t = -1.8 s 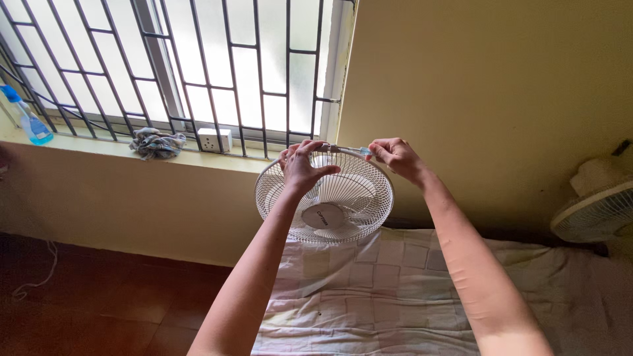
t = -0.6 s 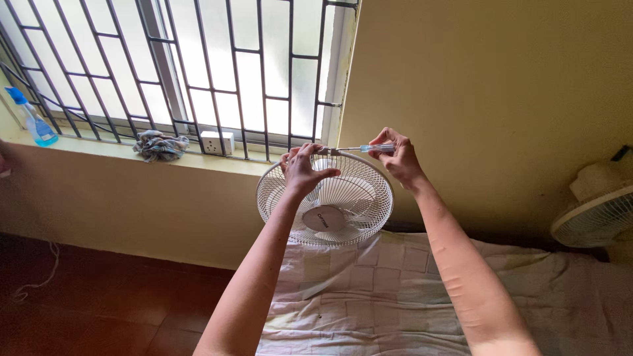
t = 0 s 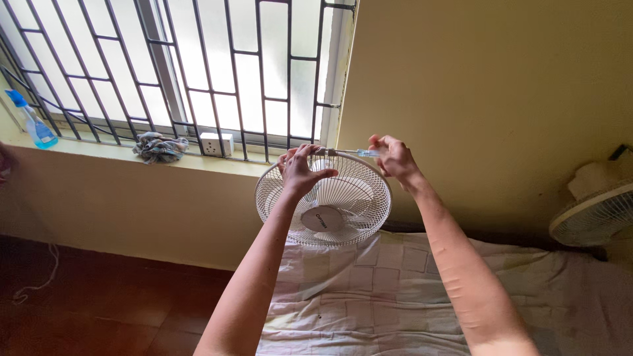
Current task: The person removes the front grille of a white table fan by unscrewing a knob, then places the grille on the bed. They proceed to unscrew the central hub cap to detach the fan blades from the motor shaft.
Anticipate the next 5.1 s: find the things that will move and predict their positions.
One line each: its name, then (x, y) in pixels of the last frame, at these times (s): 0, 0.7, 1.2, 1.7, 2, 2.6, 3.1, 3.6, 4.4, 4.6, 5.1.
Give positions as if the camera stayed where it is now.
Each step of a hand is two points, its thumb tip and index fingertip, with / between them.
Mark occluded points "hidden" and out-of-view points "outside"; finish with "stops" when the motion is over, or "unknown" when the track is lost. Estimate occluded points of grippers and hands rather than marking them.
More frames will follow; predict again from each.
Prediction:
right hand: (378, 150)/(371, 146) (372, 151)/(372, 151) (371, 151)/(367, 155) (373, 149)/(373, 150) (366, 152)/(369, 156) (375, 149)/(369, 169) (367, 153)/(365, 156) (363, 157)/(365, 154) (364, 148)/(360, 147) (366, 147)/(374, 135) (373, 151)/(368, 144)

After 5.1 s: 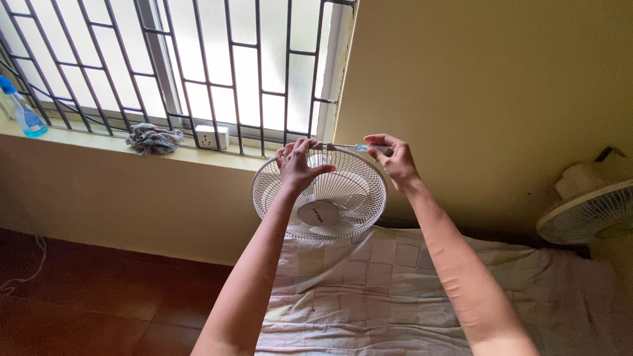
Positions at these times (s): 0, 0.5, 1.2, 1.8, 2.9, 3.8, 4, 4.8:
small screwdriver with clear blue handle: (363, 147) (392, 194) (344, 318) stops
white wire front fan grille: (319, 203) (319, 203) (320, 204) (319, 204) (318, 207) (322, 219) (326, 236) (340, 306)
thin white grille clamp ring: (319, 192) (319, 192) (318, 193) (317, 193) (318, 194) (322, 227) (326, 250) (320, 320)
left hand: (339, 173)/(316, 143) (337, 175)/(315, 145) (327, 181)/(305, 143) (327, 184)/(303, 146) (327, 192)/(304, 149) (310, 194)/(307, 200) (312, 216)/(312, 216) (281, 276)/(282, 280)
right hand: (372, 148)/(367, 141) (407, 197)/(392, 198) (345, 185)/(364, 152) (341, 180)/(352, 151) (345, 180)/(354, 155) (367, 226)/(369, 216) (371, 263)/(375, 260) (357, 352)/(358, 344)

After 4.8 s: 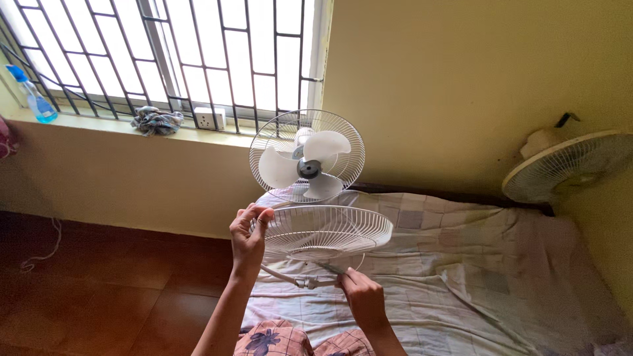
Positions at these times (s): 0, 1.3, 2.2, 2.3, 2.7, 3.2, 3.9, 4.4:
white wire front fan grille: (321, 234) (261, 199) (253, 202) (256, 203) (275, 211) (263, 198) (283, 212) (308, 221)
thin white grille clamp ring: (309, 259) (289, 253) (272, 235) (262, 226) (255, 219) (234, 253) (305, 254) (306, 256)
left hand: (273, 211)/(274, 216) (183, 220)/(188, 221) (176, 228)/(174, 225) (180, 226)/(183, 228) (198, 226)/(200, 223) (181, 222)/(184, 221) (184, 221)/(194, 229) (276, 237)/(265, 223)
right hand: (340, 283)/(341, 277) (317, 207)/(323, 208) (315, 207)/(319, 204) (312, 210)/(317, 205) (309, 222)/(311, 222) (275, 227)/(275, 227) (362, 244)/(370, 239) (334, 273)/(334, 272)

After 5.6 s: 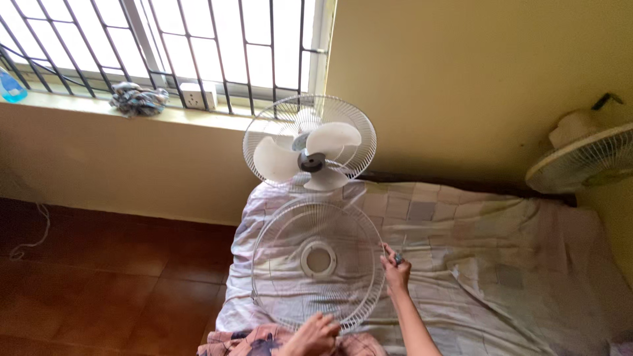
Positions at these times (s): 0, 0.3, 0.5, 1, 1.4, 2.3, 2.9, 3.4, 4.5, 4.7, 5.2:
small screwdriver with clear blue handle: (400, 255) (382, 259) (365, 268) (321, 293) (388, 256) (379, 274) stops
white wire front fan grille: (318, 261) (311, 266) (310, 267) (311, 277) stops
left hand: (332, 342)/(331, 337) (327, 337)/(323, 337) (321, 343)/(322, 336) (289, 322)/(294, 320) (293, 319)/(296, 312) (278, 192)/(272, 176) (314, 113)/(310, 88) (300, 88)/(307, 96) (303, 90)/(303, 97) (305, 90)/(300, 100) (307, 90)/(301, 103)
right hand: (380, 254)/(391, 261) (370, 258)/(379, 263) (352, 256)/(364, 252) (327, 290)/(324, 286) (380, 274)/(383, 265) (302, 188)/(303, 168) (305, 172)/(304, 151) (300, 174)/(312, 163) (297, 179)/(293, 159) (313, 183)/(301, 161) (301, 175)/(289, 163)

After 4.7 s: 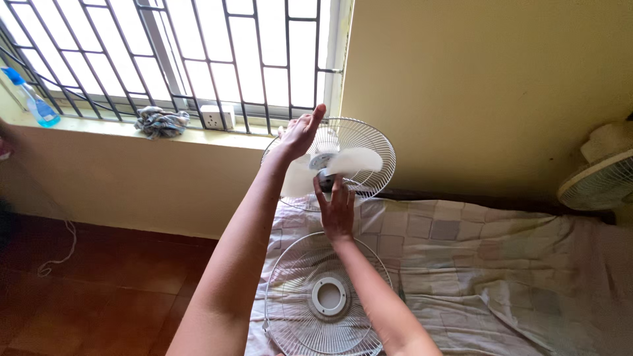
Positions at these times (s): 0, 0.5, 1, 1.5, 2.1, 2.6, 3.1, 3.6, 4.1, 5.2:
left hand: (321, 108)/(316, 116) (324, 108)/(317, 119) (326, 110)/(320, 118) (328, 112)/(323, 115) (325, 113)/(322, 114) (325, 115)/(323, 114) (326, 115)/(323, 114) (327, 115)/(324, 113) (329, 116)/(325, 113) (313, 121)/(330, 114)
right hand: (330, 198)/(317, 177) (318, 191)/(306, 180) (320, 202)/(303, 191) (324, 195)/(328, 176) (325, 191)/(320, 170) (317, 199)/(334, 185) (310, 191)/(339, 175) (308, 201)/(319, 190) (316, 196)/(340, 170) (344, 182)/(314, 174)

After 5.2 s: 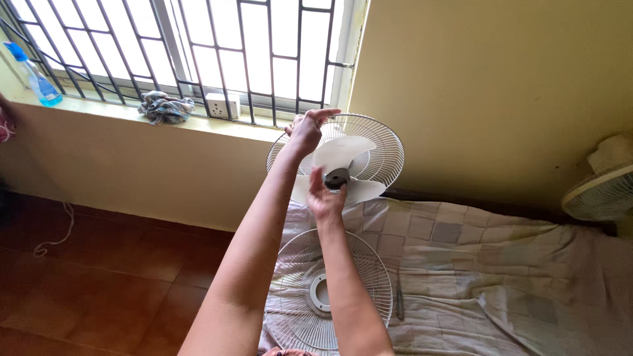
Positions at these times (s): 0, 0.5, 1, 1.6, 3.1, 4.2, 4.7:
right hand: (348, 181)/(318, 171) (314, 175)/(349, 169) (310, 219)/(317, 207) (332, 164)/(342, 175) (327, 188)/(337, 171) (333, 184)/(341, 194) (319, 193)/(316, 166)

